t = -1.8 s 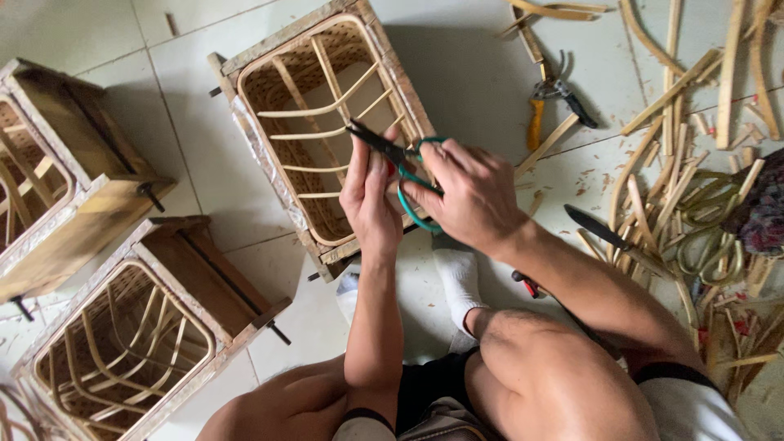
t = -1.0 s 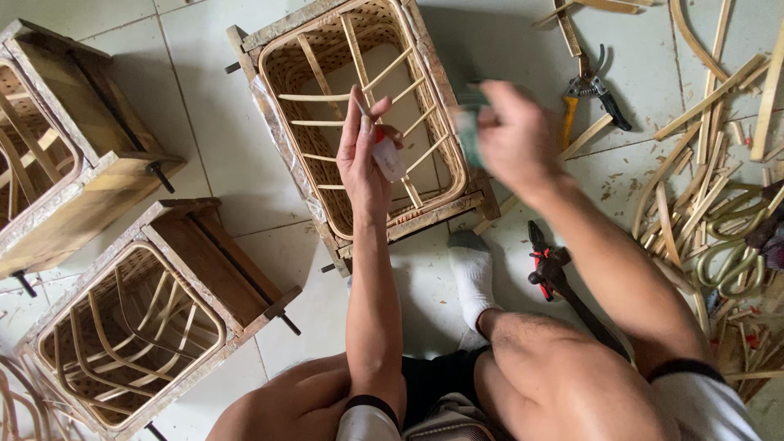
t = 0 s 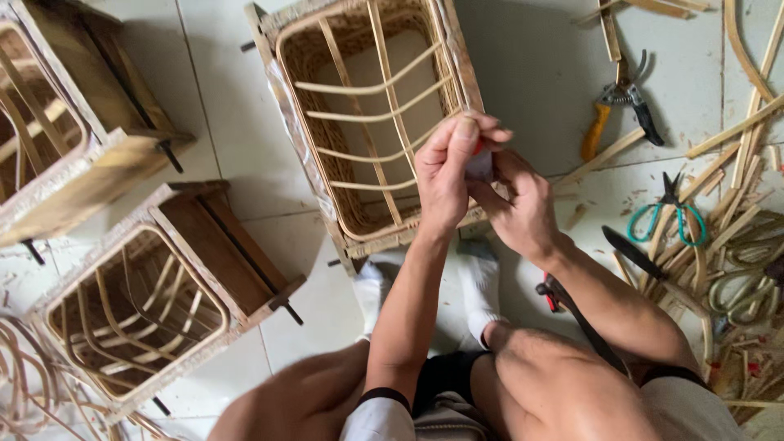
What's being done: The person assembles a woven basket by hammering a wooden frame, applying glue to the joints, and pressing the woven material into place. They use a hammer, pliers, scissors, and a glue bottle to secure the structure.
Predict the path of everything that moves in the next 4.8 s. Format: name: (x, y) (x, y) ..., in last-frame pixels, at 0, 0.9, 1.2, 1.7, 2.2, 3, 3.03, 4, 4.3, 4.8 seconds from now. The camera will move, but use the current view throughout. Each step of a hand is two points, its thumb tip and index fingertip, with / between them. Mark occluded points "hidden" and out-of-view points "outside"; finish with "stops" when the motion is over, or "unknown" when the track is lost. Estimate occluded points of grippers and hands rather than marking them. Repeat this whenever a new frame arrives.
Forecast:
small glue bottle with red nozzle: (479, 159) (370, 15) (360, 20) (354, 15) (380, 1) outside outside outside outside (488, 46)
left hand: (468, 130)/(490, 125) (304, 117)/(285, 107) (310, 118)/(295, 110) (312, 117)/(296, 110) (313, 113)/(287, 106) (318, 112)/(285, 105) (317, 112)/(285, 106) (310, 120)/(279, 109) (310, 121)/(279, 110) (307, 117)/(273, 107)
right hand: (474, 182)/(481, 161) (381, 35)/outside (373, 38)/(369, 3) (372, 30)/outside (394, 12)/outside (417, 3)/outside (419, 3)/outside outside outside (487, 58)/(492, 56)

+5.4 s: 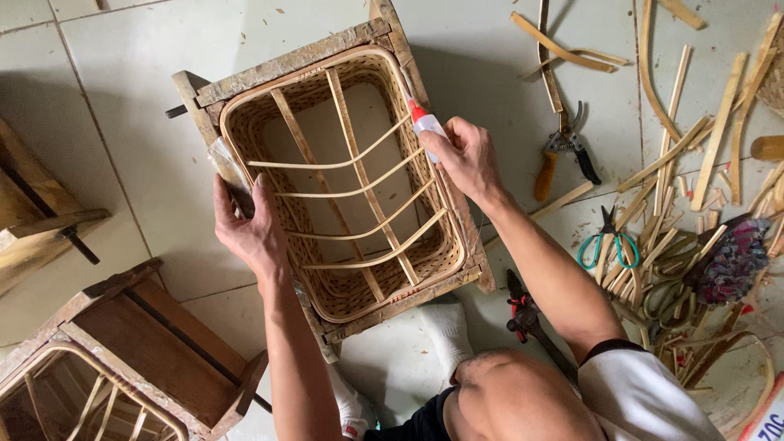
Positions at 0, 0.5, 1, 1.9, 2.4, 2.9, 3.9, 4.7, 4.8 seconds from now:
small glue bottle with red nozzle: (429, 130) (434, 146) (449, 188) (464, 226) (478, 261) (477, 264) (486, 279) (485, 278) (472, 282)
left hand: (259, 182)/(217, 170) (258, 183)/(214, 173) (254, 179)/(207, 169) (250, 175)/(191, 170) (245, 171)/(189, 167) (243, 170)/(189, 165) (317, 357)/(303, 327) (328, 337)/(319, 317) (330, 337)/(320, 317)
right hand: (428, 136)/(437, 147) (436, 154)/(441, 161) (447, 194)/(457, 204) (464, 230)/(472, 240) (476, 267)/(484, 274) (475, 271)/(489, 283) (490, 294)/(491, 263) (494, 291)/(490, 264) (484, 296)/(478, 268)

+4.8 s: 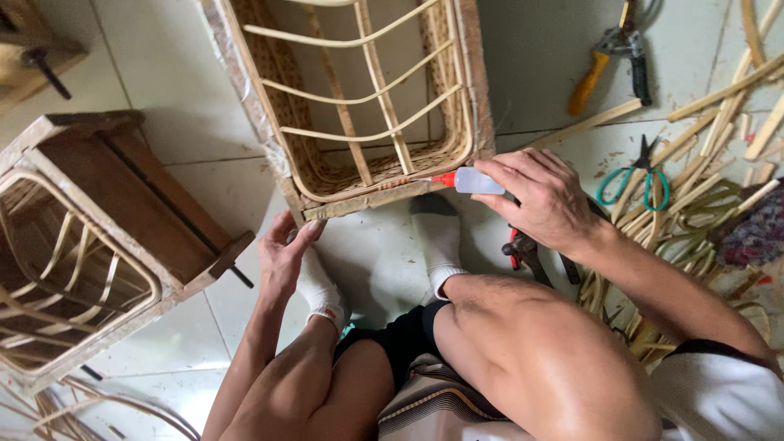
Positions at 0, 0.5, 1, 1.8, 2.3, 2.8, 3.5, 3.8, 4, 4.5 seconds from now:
small glue bottle with red nozzle: (473, 181) (448, 183) (434, 183) (397, 192) (425, 183) (321, 129) (285, 131) (282, 119) (278, 103) (268, 72)
left hand: (315, 226)/(309, 206) (322, 225)/(312, 202) (324, 226)/(314, 203) (330, 226)/(314, 197) (331, 223)/(315, 192) (318, 201)/(307, 179) stops
right hand: (483, 200)/(483, 165) (460, 200)/(455, 166) (446, 201)/(436, 167) (413, 207)/(398, 178) (432, 206)/(427, 166) (337, 107)/(311, 99) (295, 113)/(271, 108) (289, 115)/(269, 102) (277, 87)/(264, 75) (271, 48)/(256, 45)

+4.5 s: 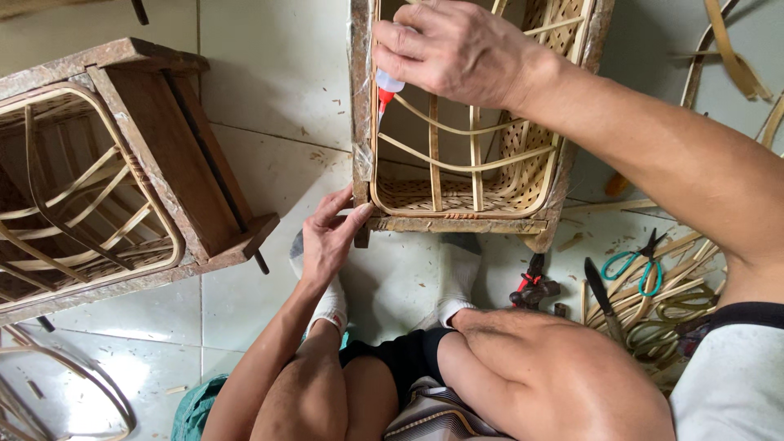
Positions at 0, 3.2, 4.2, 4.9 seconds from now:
small glue bottle with red nozzle: (390, 77) hidden outside outside

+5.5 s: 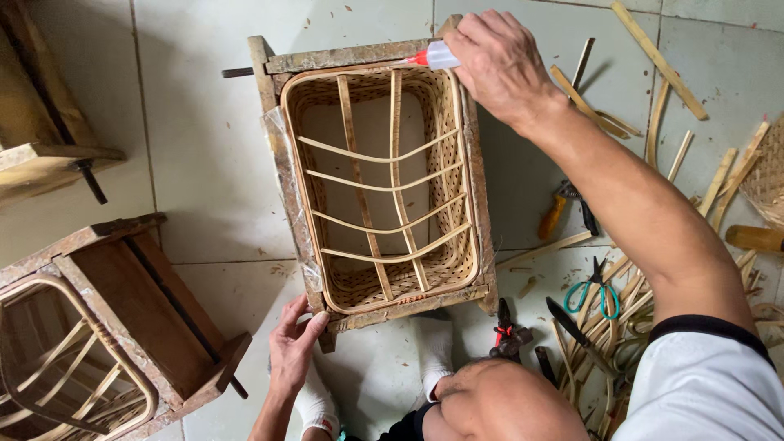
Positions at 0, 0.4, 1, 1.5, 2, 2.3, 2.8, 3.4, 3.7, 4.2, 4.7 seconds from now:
small glue bottle with red nozzle: (441, 55) (491, 54) (470, 158) (470, 144) (481, 189) (475, 202) (474, 194) (480, 232) (483, 263) (482, 276) (489, 313)
left hand: (323, 318)/(313, 290) (318, 318)/(310, 292) (310, 320)/(303, 293) (311, 321)/(305, 294) (313, 320)/(305, 292) (311, 318)/(305, 290) (312, 317)/(304, 289) (310, 316)/(302, 287) (309, 315)/(300, 287) (306, 310)/(297, 283) (313, 311)/(298, 286)
right hand: (459, 59)/(457, 44) (499, 73)/(507, 50) (476, 162)/(474, 173) (473, 149)/(471, 159) (486, 190)/(479, 196) (480, 207)/(478, 216) (480, 198)/(477, 208) (485, 235)/(482, 246) (488, 265)/(484, 271) (488, 279)/(483, 286) (488, 326)/(494, 317)

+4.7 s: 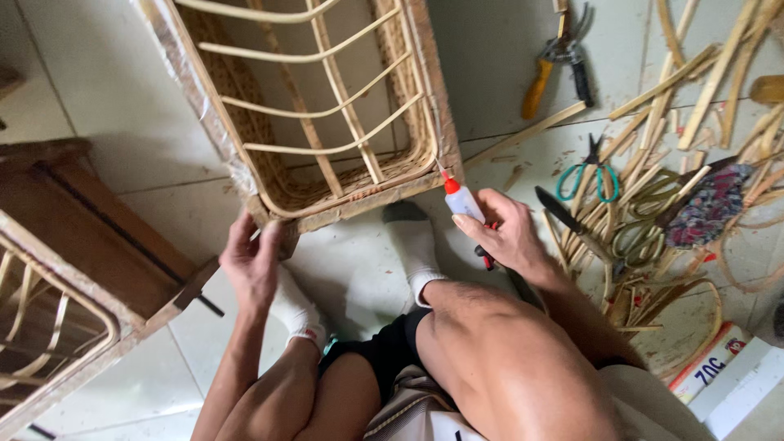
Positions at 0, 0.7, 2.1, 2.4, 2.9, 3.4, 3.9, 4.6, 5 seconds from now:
small glue bottle with red nozzle: (462, 203) (454, 180) (415, 191) (397, 193) (376, 200) (364, 172) outside outside outside
left hand: (275, 226)/(256, 203) (292, 226)/(270, 198) (301, 229)/(272, 196) (304, 230)/(272, 196) (308, 228)/(271, 193) (299, 229)/(272, 192) (295, 232)/(276, 197) (296, 234)/(276, 196) (293, 228)/(273, 193)
right hand: (460, 217)/(468, 207) (467, 191)/(461, 165) (432, 201)/(415, 174) (419, 206)/(399, 178) (396, 210)/(376, 185) (383, 178)/(364, 150) outside outside outside

